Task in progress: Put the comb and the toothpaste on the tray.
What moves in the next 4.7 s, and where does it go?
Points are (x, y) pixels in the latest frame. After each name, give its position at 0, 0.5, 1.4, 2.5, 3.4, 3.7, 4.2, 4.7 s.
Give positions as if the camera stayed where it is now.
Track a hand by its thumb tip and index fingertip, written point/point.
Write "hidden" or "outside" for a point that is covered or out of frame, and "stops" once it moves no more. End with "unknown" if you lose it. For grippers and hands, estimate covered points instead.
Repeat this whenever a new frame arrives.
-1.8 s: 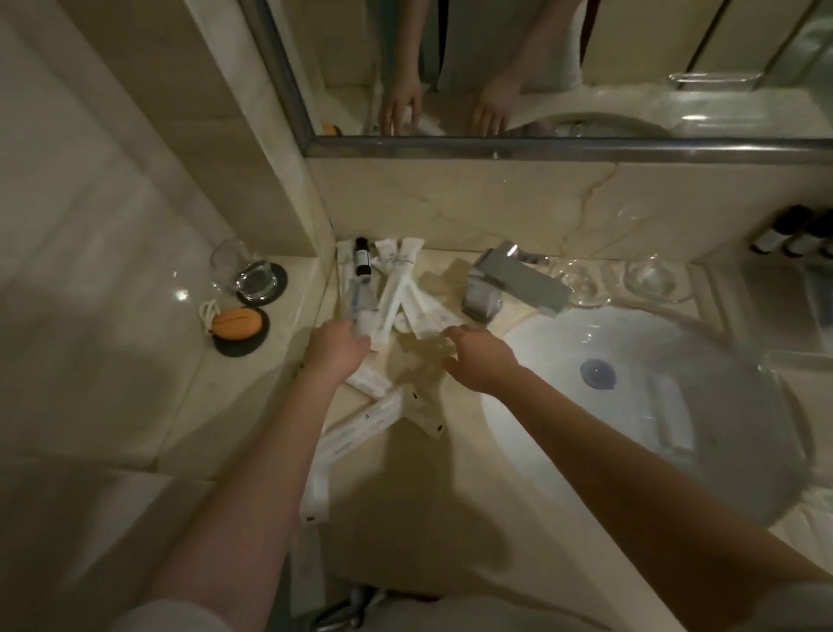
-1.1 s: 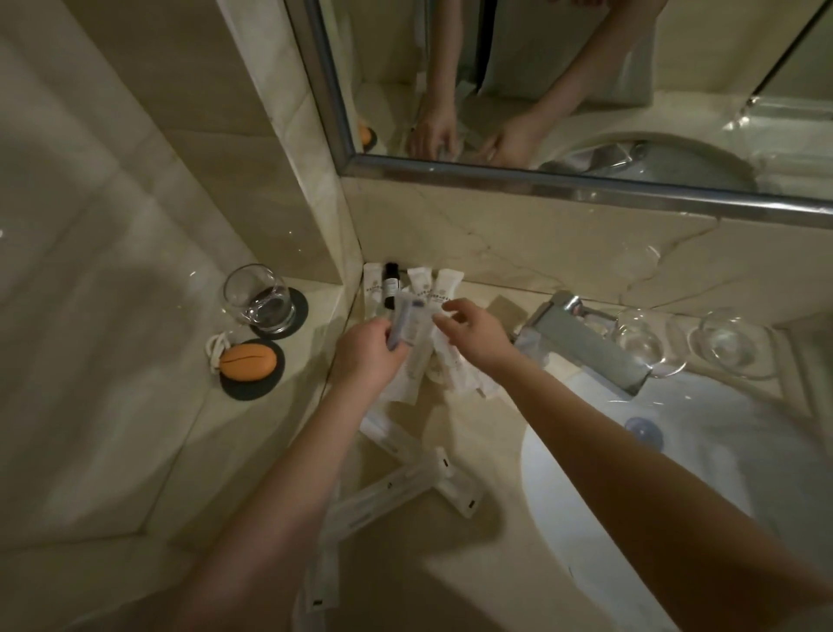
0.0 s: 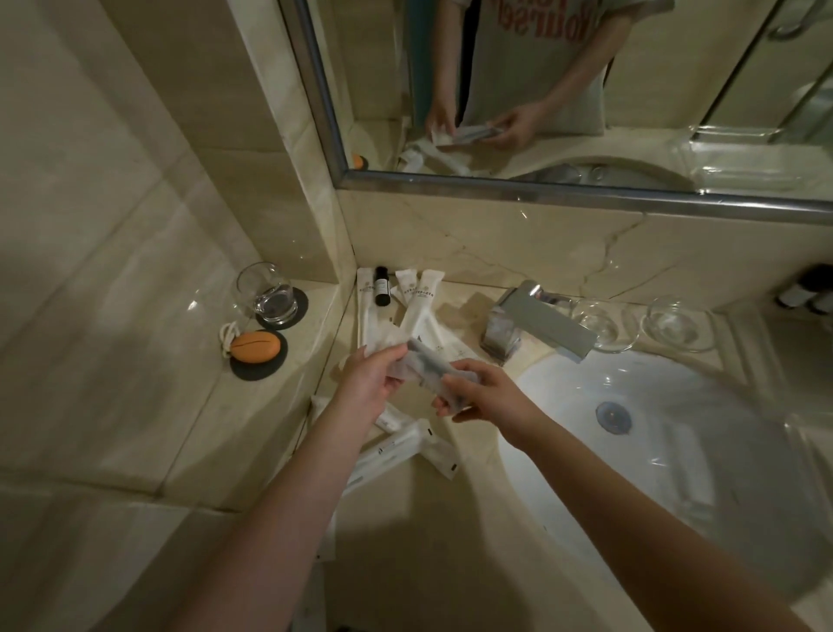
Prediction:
translucent razor kit packet: (429, 369) (387, 346) (362, 317) (805, 412) (826, 395) (821, 392) (814, 385) outside
long white toiletry packet: (432, 334) (432, 334) (451, 305) outside outside outside outside outside
left hand: (406, 346)/(397, 345) (377, 332)/(372, 330) (348, 307)/(336, 300) (786, 378)/(780, 377) (812, 364)/(804, 361) (801, 363)/(801, 362) (797, 357)/(782, 353) (824, 410)/(826, 398)
right hand: (443, 378)/(437, 379) (429, 348)/(430, 358) (452, 330)/(460, 333) outside outside outside outside outside

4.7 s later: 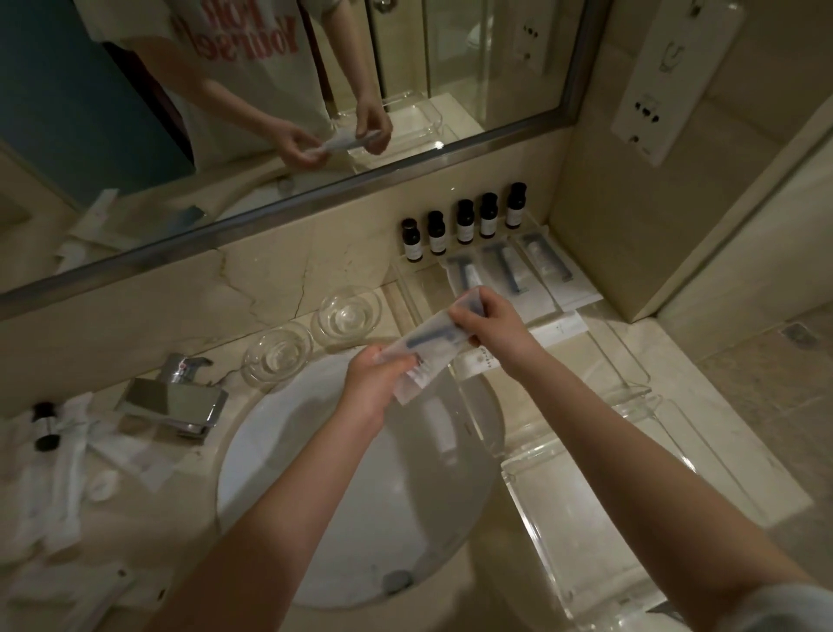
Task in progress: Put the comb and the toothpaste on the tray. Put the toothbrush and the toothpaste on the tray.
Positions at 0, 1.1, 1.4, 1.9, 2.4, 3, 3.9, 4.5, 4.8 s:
translucent razor kit packet: (433, 344) (441, 301) stops
long white toiletry packet: (91, 605) (91, 605) (91, 605) (91, 605) (91, 605) (91, 605) (90, 618) (17, 596) (38, 563)
long white toiletry packet: (78, 581) (78, 581) (78, 581) (78, 581) (78, 581) (78, 581) (78, 581) (55, 599) (70, 605)
left hand: (416, 358)/(410, 349) (447, 308)/(434, 263) (446, 306)/(421, 261) (438, 307)/(404, 298) (440, 309)/(406, 300) (360, 351)/(336, 330) outside/(53, 609) outside outside
right hand: (448, 312)/(458, 316) (474, 318)/(463, 305) (472, 318)/(462, 309) (443, 259)/(443, 265) (450, 250)/(446, 253) (423, 332)/(426, 315) (125, 610)/(119, 564) (99, 600)/(112, 565) (113, 609)/(129, 585)

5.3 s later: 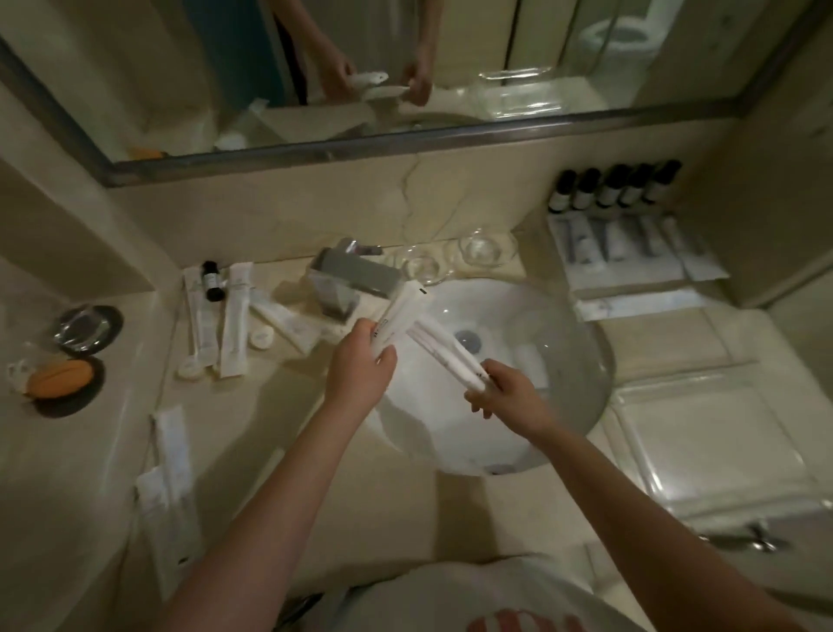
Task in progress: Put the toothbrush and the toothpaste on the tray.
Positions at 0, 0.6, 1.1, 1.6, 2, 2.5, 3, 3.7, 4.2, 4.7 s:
long white toiletry packet: (388, 330) (622, 269) (588, 247) (604, 296) (592, 291) (588, 283) (621, 300) (607, 325) (650, 333) (656, 338)
long white toiletry packet: (449, 356) (633, 338) (618, 309) (649, 326) (646, 332) (651, 327) (652, 320) stops
left hand: (388, 344)/(378, 332) (631, 282)/(593, 291) (593, 269)/(576, 258) (601, 320)/(584, 311) (585, 312)/(573, 310) (571, 298)/(564, 293) (604, 312)/(596, 292) (623, 324)/(625, 328) (605, 333)/(602, 328) (614, 338)/(617, 332)
right hand: (470, 393)/(470, 389) (645, 373)/(639, 344) (632, 350)/(632, 333) (662, 323)/(656, 312) (664, 329)/(657, 311) (641, 346)/(635, 330) (649, 289)/(644, 272) (666, 285)/(665, 295) (718, 315)/(716, 325) (724, 336)/(732, 326)

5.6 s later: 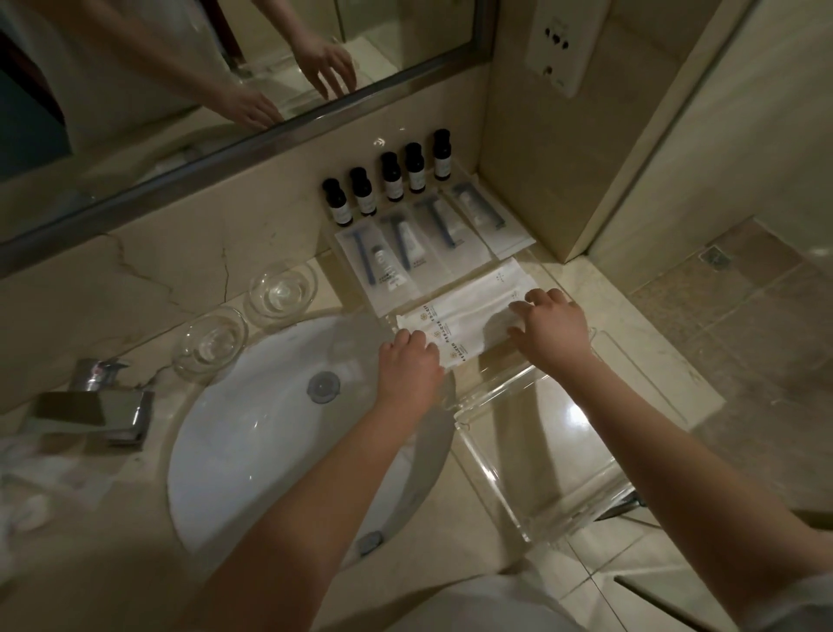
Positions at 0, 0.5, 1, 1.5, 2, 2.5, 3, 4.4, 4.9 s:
long white toiletry packet: hidden outside outside outside outside outside outside (446, 298) (450, 302)
long white toiletry packet: hidden hidden outside outside outside outside (71, 579) (517, 298) (517, 343)
left hand: (435, 395)/(421, 383) (305, 433)/(288, 401) outside outside outside outside outside (443, 355)/(431, 349) (431, 340)/(425, 346)
right hand: (512, 328)/(514, 308) (384, 423)/(382, 386) (118, 631)/(111, 587) outside outside outside (116, 535)/(123, 532) (485, 302)/(482, 312) (514, 330)/(519, 349)

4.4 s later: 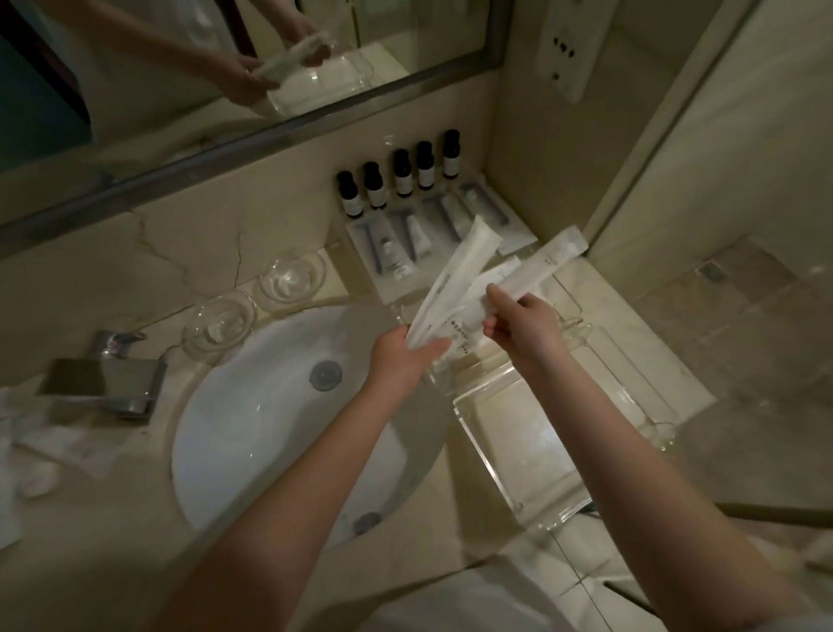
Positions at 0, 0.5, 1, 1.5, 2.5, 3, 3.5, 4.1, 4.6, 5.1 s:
long white toiletry packet: (450, 287) (453, 293) (440, 280) (432, 282) (470, 310) (462, 303) (495, 321) (542, 368) (540, 372) (527, 389)
long white toiletry packet: (518, 284) (517, 331) (502, 338) (499, 339) (500, 341) (497, 340) (507, 340) stops
left hand: (446, 339)/(434, 334) (435, 326)/(428, 333) (418, 323)/(415, 327) (413, 324)/(408, 329) (456, 346)/(449, 354) (449, 339)/(441, 352) (474, 368)/(470, 376) (502, 385)/(500, 381) (499, 403)/(496, 383) (494, 416)/(488, 401)
right hand: (488, 290)/(484, 300) (514, 321)/(518, 338) (490, 352)/(484, 332) (481, 348)/(485, 344) (529, 316)/(530, 316) (519, 315)/(518, 298) (526, 279)/(532, 274) (583, 347)/(594, 316) (581, 347)/(601, 331) (569, 370)/(591, 343)

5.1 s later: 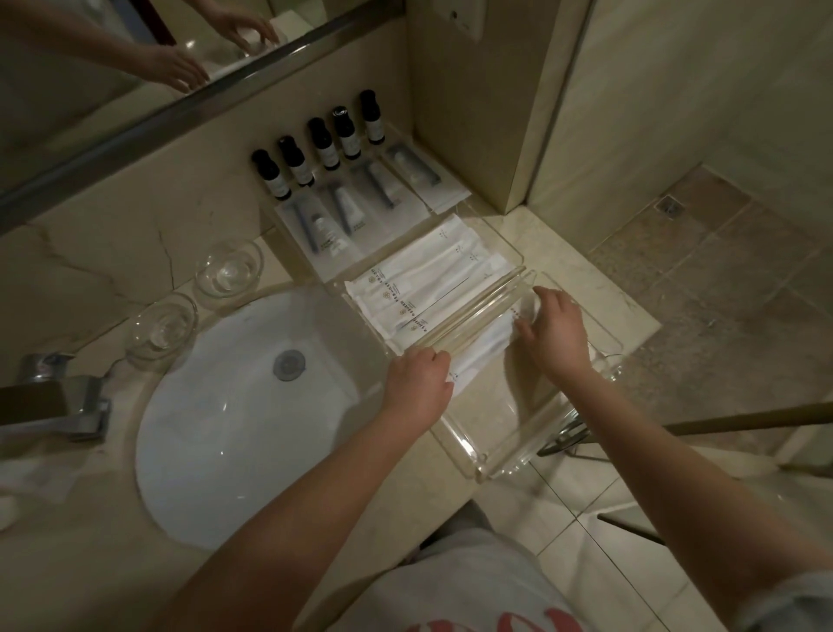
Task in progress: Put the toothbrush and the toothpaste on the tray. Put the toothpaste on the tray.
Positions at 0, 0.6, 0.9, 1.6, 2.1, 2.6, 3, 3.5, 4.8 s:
long white toiletry packet: (484, 345) (480, 301) (467, 309) (483, 340) (487, 339) (500, 331) (500, 331) hidden hidden
long white toiletry packet: (33, 477) (33, 477) (33, 477) (33, 477) (33, 477) (33, 477) (33, 477) (8, 469) (19, 466)
left hand: (447, 376)/(441, 362) (490, 290)/(487, 288) (472, 302)/(467, 303) (435, 405)/(440, 382) (425, 414)/(434, 401) (273, 406)/(267, 381) (46, 540)/(37, 526) outside outside
right hand: (516, 319)/(536, 289) (508, 224)/(509, 204) (500, 328)/(484, 312) (518, 350)/(509, 323) (510, 355)/(504, 346) (348, 390)/(337, 352) (112, 491)/(100, 455) (3, 508)/(10, 470) outside

